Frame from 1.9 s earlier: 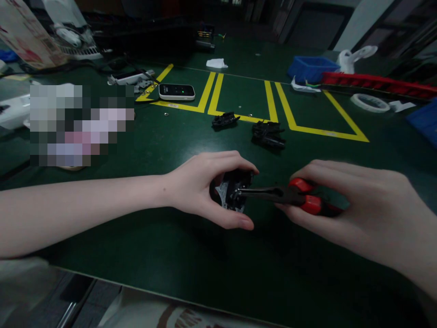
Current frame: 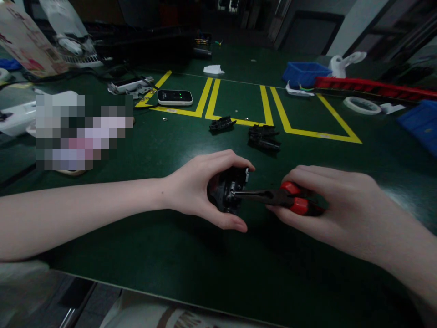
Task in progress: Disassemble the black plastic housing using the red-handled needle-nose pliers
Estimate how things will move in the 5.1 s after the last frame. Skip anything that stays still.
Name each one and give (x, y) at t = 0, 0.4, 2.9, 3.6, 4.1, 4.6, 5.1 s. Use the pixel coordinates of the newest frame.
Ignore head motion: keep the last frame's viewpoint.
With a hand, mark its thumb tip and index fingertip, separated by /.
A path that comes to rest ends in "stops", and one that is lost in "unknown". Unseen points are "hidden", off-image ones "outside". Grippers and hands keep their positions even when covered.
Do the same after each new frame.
black plastic housing: (227, 190) (226, 194) (214, 187) (216, 196) (215, 203) (215, 204) (215, 200)
red-handled needle-nose pliers: (285, 198) (285, 201) (301, 178) (277, 204) (275, 209) (276, 211) (273, 208)
left hand: (243, 229)/(255, 175) (239, 235)/(251, 191) (218, 216)/(228, 172) (226, 219)/(250, 194) (224, 226)/(249, 201) (225, 228)/(248, 200) (227, 223)/(248, 195)
right hand: (275, 201)/(289, 200) (274, 203)/(285, 203) (302, 195)/(281, 170) (280, 222)/(278, 190) (278, 226)/(276, 191) (280, 228)/(280, 196) (276, 230)/(276, 195)

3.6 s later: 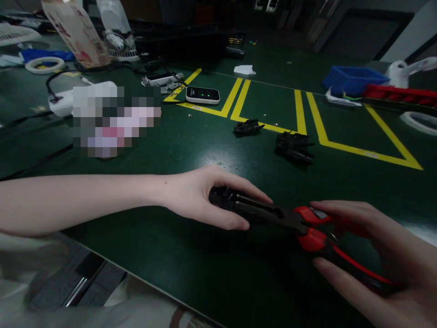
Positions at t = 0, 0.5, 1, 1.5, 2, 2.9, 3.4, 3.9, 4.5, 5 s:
black plastic housing: (236, 204) (234, 211) (234, 213) (234, 208) (236, 206) (236, 206) (236, 209) (235, 210) (235, 211) (235, 215)
left hand: (245, 232)/(274, 209) (242, 239)/(273, 217) (243, 242)/(271, 215) (246, 237)/(272, 210) (249, 235)/(267, 206) (251, 239)/(266, 210) (245, 242)/(265, 218) (248, 244)/(264, 216) (251, 246)/(264, 218) (244, 253)/(265, 224)
right hand: (308, 249)/(309, 211) (303, 252)/(305, 211) (306, 256)/(309, 218) (301, 256)/(304, 216) (306, 248)/(307, 216) (302, 251)/(305, 215) (303, 252)/(308, 213) (301, 247)/(306, 210) (307, 252)/(314, 212) (307, 250)/(312, 210)

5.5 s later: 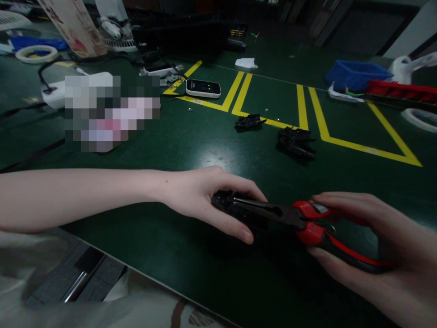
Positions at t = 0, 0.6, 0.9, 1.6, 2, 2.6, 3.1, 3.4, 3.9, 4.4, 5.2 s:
black plastic housing: (238, 210) (237, 209) (237, 210) (237, 210) (237, 210) (237, 210) (236, 211) (236, 211) (236, 219) (235, 217) (237, 212)
left hand: (247, 246)/(268, 220) (242, 245)/(265, 220) (243, 247)/(266, 221) (241, 250)/(265, 222) (243, 252)/(265, 221) (244, 251)/(265, 220) (243, 248)/(264, 220) (241, 248)/(262, 221) (243, 259)/(266, 230) (241, 255)/(260, 230) (246, 247)/(262, 223)
right hand: (305, 239)/(309, 203) (307, 235)/(312, 200) (304, 240)/(308, 203) (308, 243)/(312, 206) (305, 244)/(310, 208) (308, 245)/(313, 208) (300, 252)/(300, 208) (295, 247)/(298, 215) (302, 248)/(300, 211) (299, 244)/(294, 208) (298, 242)/(295, 211)

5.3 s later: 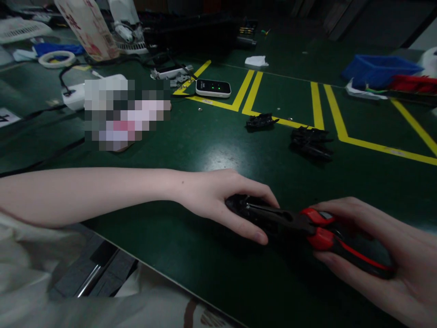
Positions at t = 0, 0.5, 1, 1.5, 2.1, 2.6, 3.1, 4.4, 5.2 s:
black plastic housing: (251, 213) (254, 212) (254, 213) (251, 215) (250, 215) (250, 210) (252, 210) (247, 229) (246, 228)
red-handled needle-nose pliers: (315, 228) (322, 226) (323, 229) (319, 231) (318, 230) (314, 229) (323, 234) (317, 237) (315, 239)
left hand: (262, 249)/(279, 224) (264, 249)/(279, 221) (265, 248)/(278, 218) (263, 251)/(276, 222) (263, 251)/(276, 224) (267, 246)/(277, 221) (265, 243)/(281, 216) (244, 270)/(274, 242) (240, 274)/(272, 243)
right hand: (314, 248)/(310, 215) (323, 244)/(319, 215) (324, 250)/(320, 217) (321, 248)/(318, 214) (318, 249)/(317, 210) (311, 247)/(313, 211) (324, 252)/(326, 214) (316, 253)/(315, 210) (309, 256)/(309, 214)

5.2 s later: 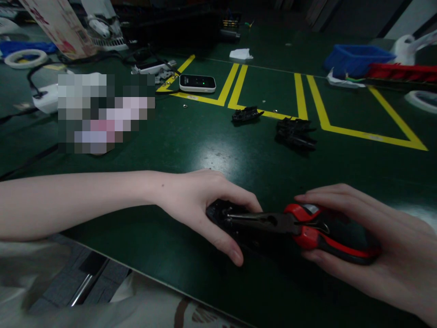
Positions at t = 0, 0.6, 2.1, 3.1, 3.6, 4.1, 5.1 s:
black plastic housing: (234, 222) (235, 212) (236, 210) (238, 186) (238, 189) (239, 199) (236, 191)
red-handled needle-nose pliers: (300, 226) (300, 222) (303, 217) (306, 213) (303, 214) (307, 220) (303, 217)
left hand: (228, 268)/(259, 234) (245, 252)/(262, 222) (248, 251)/(262, 220) (252, 209)/(272, 180) (253, 212)/(271, 185) (243, 223)/(279, 179) (248, 208)/(259, 177)
right hand: (295, 244)/(294, 203) (299, 236)/(299, 201) (298, 233)/(297, 198) (303, 231)/(308, 195) (302, 233)/(308, 199) (306, 236)/(308, 202) (304, 236)/(302, 206)

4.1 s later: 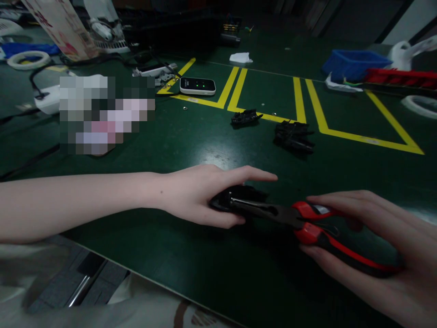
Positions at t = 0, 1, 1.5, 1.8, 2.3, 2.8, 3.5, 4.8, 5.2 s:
black plastic housing: (238, 200) (235, 193) (232, 194) (234, 193) (236, 206) (238, 201) (236, 195) (232, 212) (232, 213)
red-handled needle-nose pliers: (304, 221) (300, 219) (288, 215) (289, 215) (355, 221) (300, 190) (283, 190) (284, 210) (287, 206)
left hand: (241, 224)/(277, 181) (246, 210)/(257, 178) (238, 205)/(254, 181) (239, 207)/(255, 180) (245, 237)/(271, 206) (251, 234)/(263, 203) (247, 229)/(264, 198) (238, 245)/(259, 218) (236, 245)/(256, 219)
right hand: (303, 238)/(305, 204) (301, 238)/(299, 208) (289, 238)/(283, 191) (287, 232)/(287, 199) (322, 216)/(337, 186) (296, 195)/(294, 167) (283, 192)/(276, 175) (288, 207)/(278, 194) (288, 204)/(281, 189)

